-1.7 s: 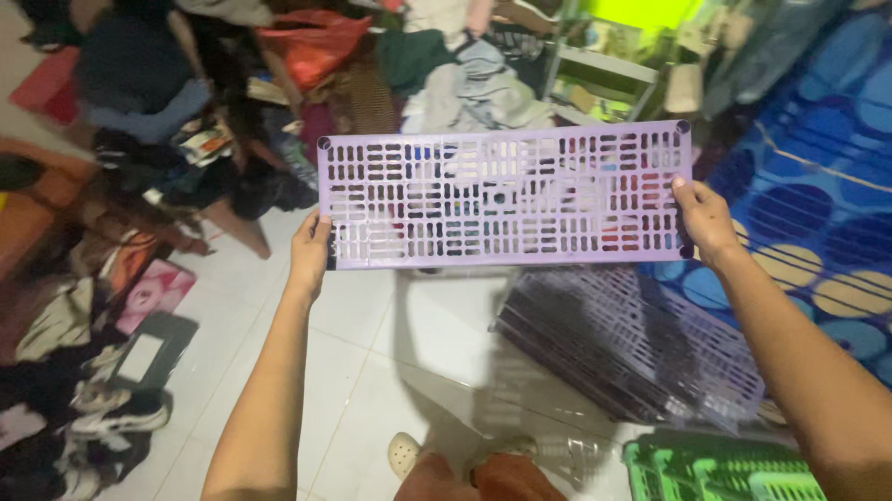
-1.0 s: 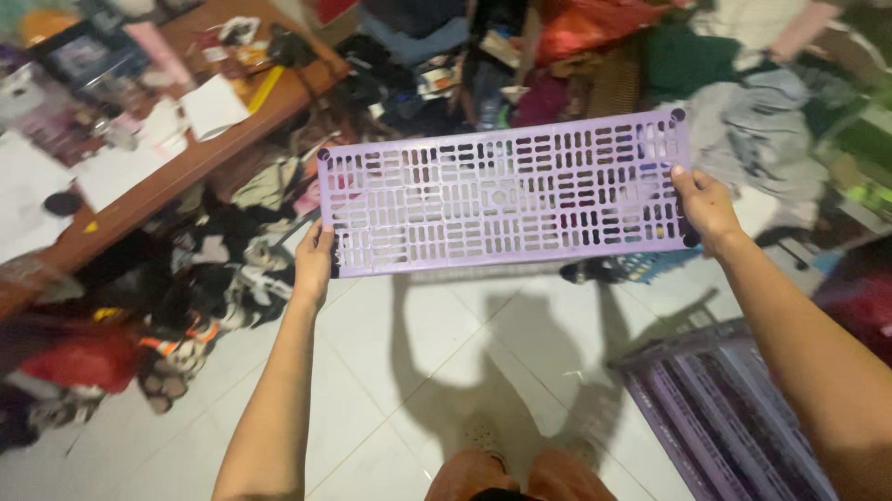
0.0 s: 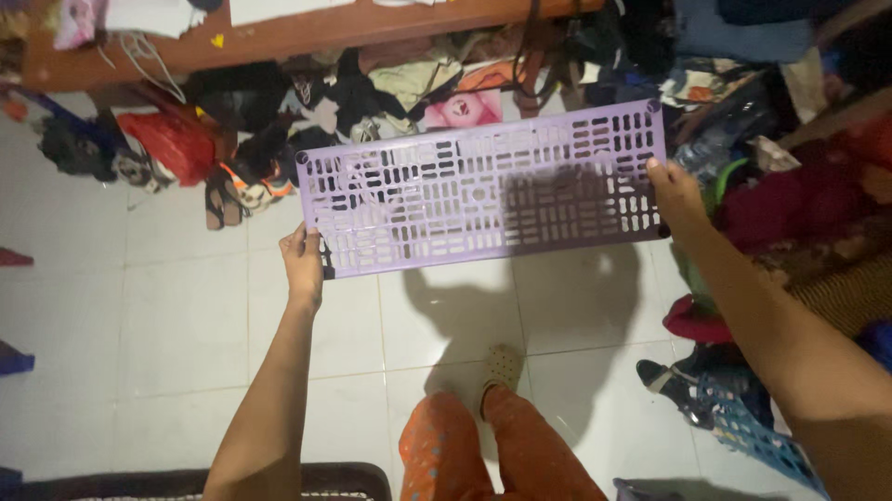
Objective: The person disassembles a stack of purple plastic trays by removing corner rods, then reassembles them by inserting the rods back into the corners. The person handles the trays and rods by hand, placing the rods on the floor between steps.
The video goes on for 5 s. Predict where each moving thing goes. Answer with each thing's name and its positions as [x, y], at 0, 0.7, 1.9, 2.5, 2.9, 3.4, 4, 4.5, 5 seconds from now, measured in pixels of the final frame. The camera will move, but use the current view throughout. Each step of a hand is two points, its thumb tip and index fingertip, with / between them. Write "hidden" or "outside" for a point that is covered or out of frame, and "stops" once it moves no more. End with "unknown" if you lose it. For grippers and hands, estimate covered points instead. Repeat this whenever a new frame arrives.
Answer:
purple slotted plastic tray: [481, 193] [465, 211] [472, 224] [471, 226] [468, 230] [462, 224] stops
left hand: [314, 231]/[312, 223] [369, 231]/[368, 225] [406, 240]/[397, 230] [406, 245]/[394, 232] [406, 246]/[390, 234] [398, 222]/[383, 207] [401, 190]/[383, 167] [402, 150]/[377, 112] [426, 121]/[395, 75]
right hand: [654, 166]/[643, 176] [560, 198]/[558, 202] [545, 221]/[549, 217] [537, 224]/[548, 217] [533, 229]/[548, 217] [528, 207]/[540, 186] [560, 185]/[576, 160] [629, 141]/[656, 104] [727, 93]/[756, 45]

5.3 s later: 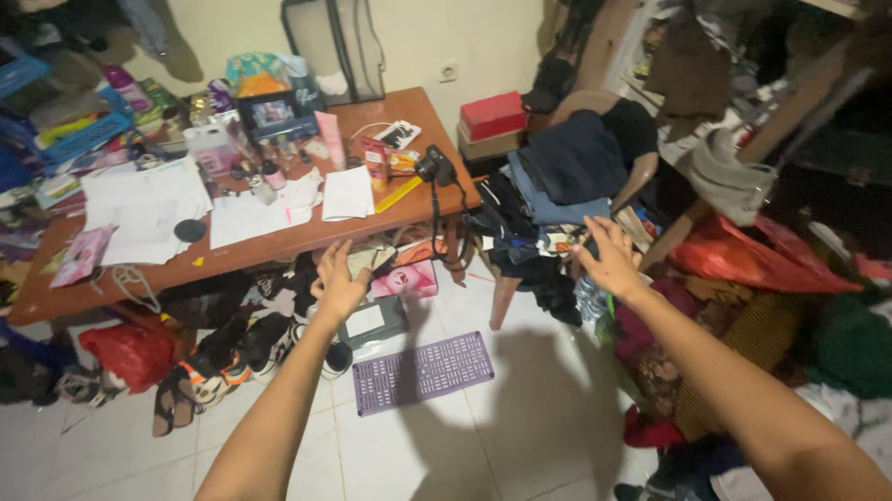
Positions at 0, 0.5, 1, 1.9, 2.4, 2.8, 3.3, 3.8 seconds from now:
left hand: [371, 273]/[348, 242] [386, 245]/[379, 212] [465, 248]/[474, 217] outside/[756, 492] outside outside outside unknown
right hand: [575, 251]/[586, 221] [603, 299]/[631, 269] [655, 427]/[709, 414] outside unknown

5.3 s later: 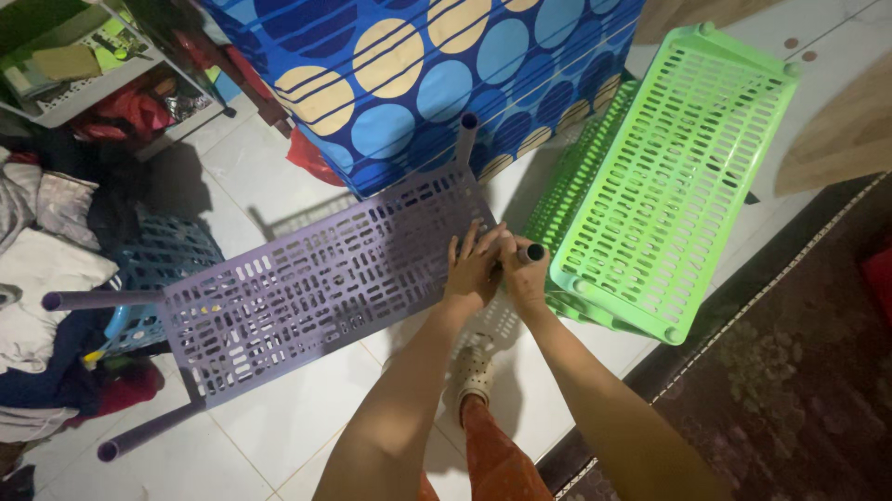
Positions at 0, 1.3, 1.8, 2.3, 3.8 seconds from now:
purple plastic rod: [524, 256] [572, 230] [496, 276] outside outside
left hand: [500, 264]/[509, 240] [550, 296]/[534, 246] [500, 317]/[478, 280] outside outside
right hand: [506, 235]/[500, 253] [561, 223]/[558, 229] [496, 245]/[468, 231] outside outside

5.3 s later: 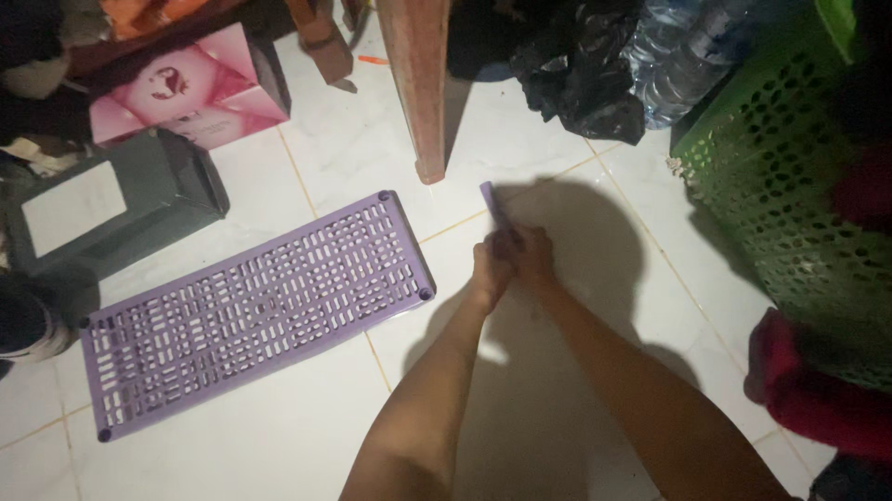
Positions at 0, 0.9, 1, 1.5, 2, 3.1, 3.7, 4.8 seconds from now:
purple plastic rod: [499, 216] [502, 212] [501, 212] [506, 211] [512, 209] [518, 244] stops
left hand: [511, 248]/[514, 235] [508, 256]/[494, 228] [509, 255]/[495, 229] [497, 255]/[486, 229] [489, 260]/[485, 225] [639, 366]/[672, 130] unknown
right hand: [504, 241]/[508, 231] [499, 238]/[509, 219] [498, 238]/[511, 220] [511, 243]/[521, 218] [514, 244]/[525, 215] [789, 283]/outside unknown

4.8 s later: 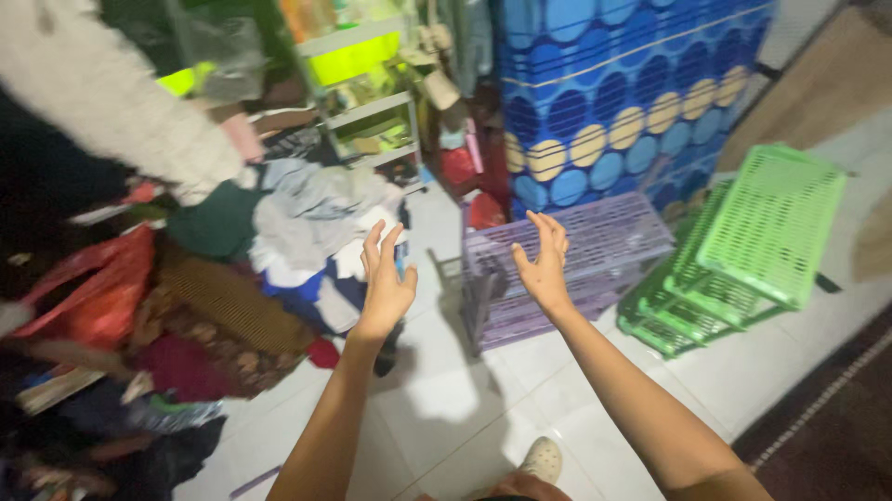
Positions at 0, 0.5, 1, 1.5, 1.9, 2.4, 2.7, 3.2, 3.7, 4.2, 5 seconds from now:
purple plastic rod: [652, 174] [652, 174] [652, 174] [652, 174] [652, 174] [645, 188] [642, 190] [641, 191] [647, 185] [653, 170] [674, 101]
left hand: [411, 268]/[399, 226] [558, 230]/[560, 198] [596, 207]/[601, 178] [605, 183]/[613, 155] [624, 213]/[626, 191] [635, 215]/[631, 191] [637, 218]/[628, 194] [637, 217]/[627, 191] [632, 219]/[627, 196] [625, 194]/[625, 182] [655, 102]/[656, 107]
right hand: [515, 247]/[531, 212] [657, 233]/[672, 204] [694, 211]/[708, 187] [682, 179]/[697, 159] [649, 185]/[662, 169] [627, 189]/[629, 193] [624, 187]/[626, 200] [627, 184]/[622, 196] [629, 182]/[627, 193] [637, 167]/[633, 180] [677, 95]/[660, 105]

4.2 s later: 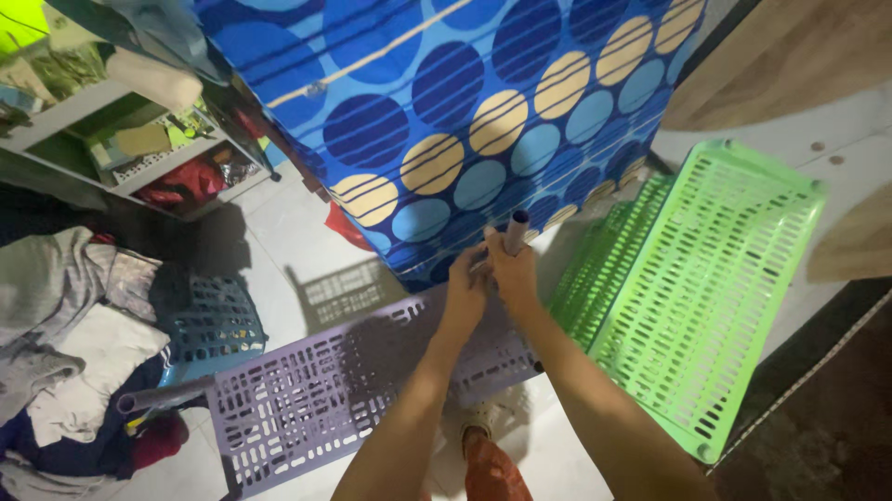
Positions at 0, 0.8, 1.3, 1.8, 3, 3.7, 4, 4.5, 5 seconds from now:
purple plastic rod: [513, 239] [487, 196] [395, 193] [47, 334] outside outside outside outside outside
left hand: [480, 267]/[479, 243] [463, 174]/[480, 166] [382, 169]/[406, 152] [98, 295]/[128, 266] outside outside outside outside outside
right hand: [490, 230]/[486, 250] [502, 167]/[472, 182] [416, 168]/[388, 184] [95, 330]/[88, 337] outside outside outside outside outside

